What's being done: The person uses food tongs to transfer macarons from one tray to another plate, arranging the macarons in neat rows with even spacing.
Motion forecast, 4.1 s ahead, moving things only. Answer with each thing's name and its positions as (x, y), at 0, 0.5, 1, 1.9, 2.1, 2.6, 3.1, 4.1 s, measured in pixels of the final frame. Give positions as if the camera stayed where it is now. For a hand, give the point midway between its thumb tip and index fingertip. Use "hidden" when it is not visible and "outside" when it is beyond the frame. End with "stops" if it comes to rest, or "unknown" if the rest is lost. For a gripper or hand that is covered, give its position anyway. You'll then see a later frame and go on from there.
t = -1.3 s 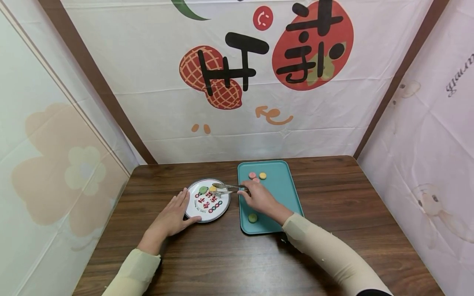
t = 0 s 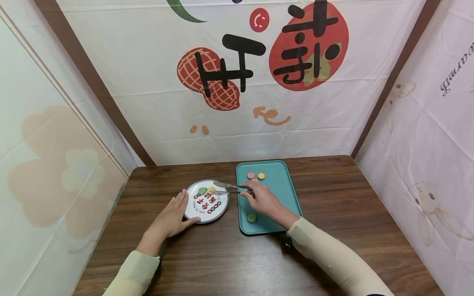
metal food tongs: (232, 189) (237, 189) (246, 187) (256, 186) (260, 185) (265, 185) (269, 186) (271, 185)
right hand: (231, 190) (236, 192) (244, 191) (256, 189) (258, 190) (264, 190) (269, 190) (272, 188)

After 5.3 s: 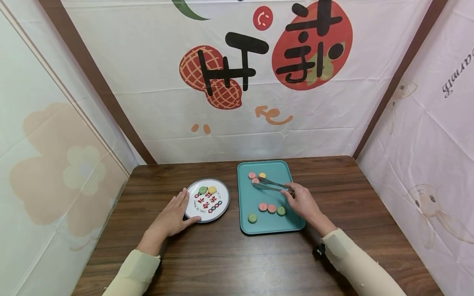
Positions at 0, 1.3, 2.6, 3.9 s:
metal food tongs: (273, 186) (271, 186) (265, 187) (252, 189)
pink macaron: (256, 181) (254, 182) (246, 183) (233, 187)
right hand: (272, 189) (271, 188) (264, 190) (253, 191)

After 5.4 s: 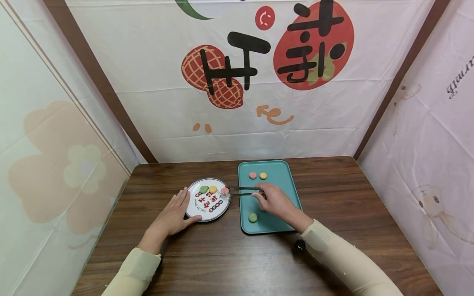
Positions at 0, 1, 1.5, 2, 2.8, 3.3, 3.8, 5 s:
metal food tongs: (243, 192) (239, 191) (237, 191) (237, 191) (237, 191) (237, 191) (237, 191) (256, 185)
right hand: (243, 191) (237, 192) (235, 191) (234, 190) (233, 191) (233, 190) (233, 190) (254, 187)

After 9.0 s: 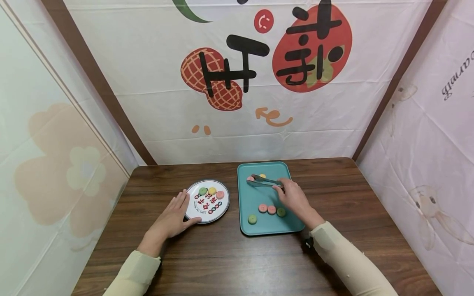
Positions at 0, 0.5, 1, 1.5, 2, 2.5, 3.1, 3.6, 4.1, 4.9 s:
metal food tongs: (267, 182) (266, 183) (265, 184) (262, 185) (255, 187) (249, 189) (239, 192) (233, 196) (229, 196) (222, 198)
pink macaron: (250, 178) (250, 180) (248, 181) (244, 182) (236, 185) (229, 186) (219, 190) (213, 193) (209, 195) (203, 197)
right hand: (264, 184) (265, 186) (264, 187) (261, 188) (255, 190) (249, 191) (240, 194) (234, 197) (230, 197) (222, 199)

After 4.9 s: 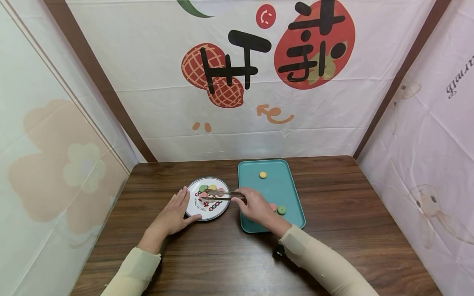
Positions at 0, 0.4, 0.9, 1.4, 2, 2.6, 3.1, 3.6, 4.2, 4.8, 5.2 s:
metal food tongs: (223, 196) (220, 195) (217, 195) (216, 196) (216, 196) (216, 196) (214, 195) (218, 192) (230, 188) (241, 185) (248, 184)
right hand: (223, 197) (220, 196) (217, 194) (216, 195) (215, 196) (215, 196) (215, 196) (219, 194) (229, 190) (239, 189) (246, 186)

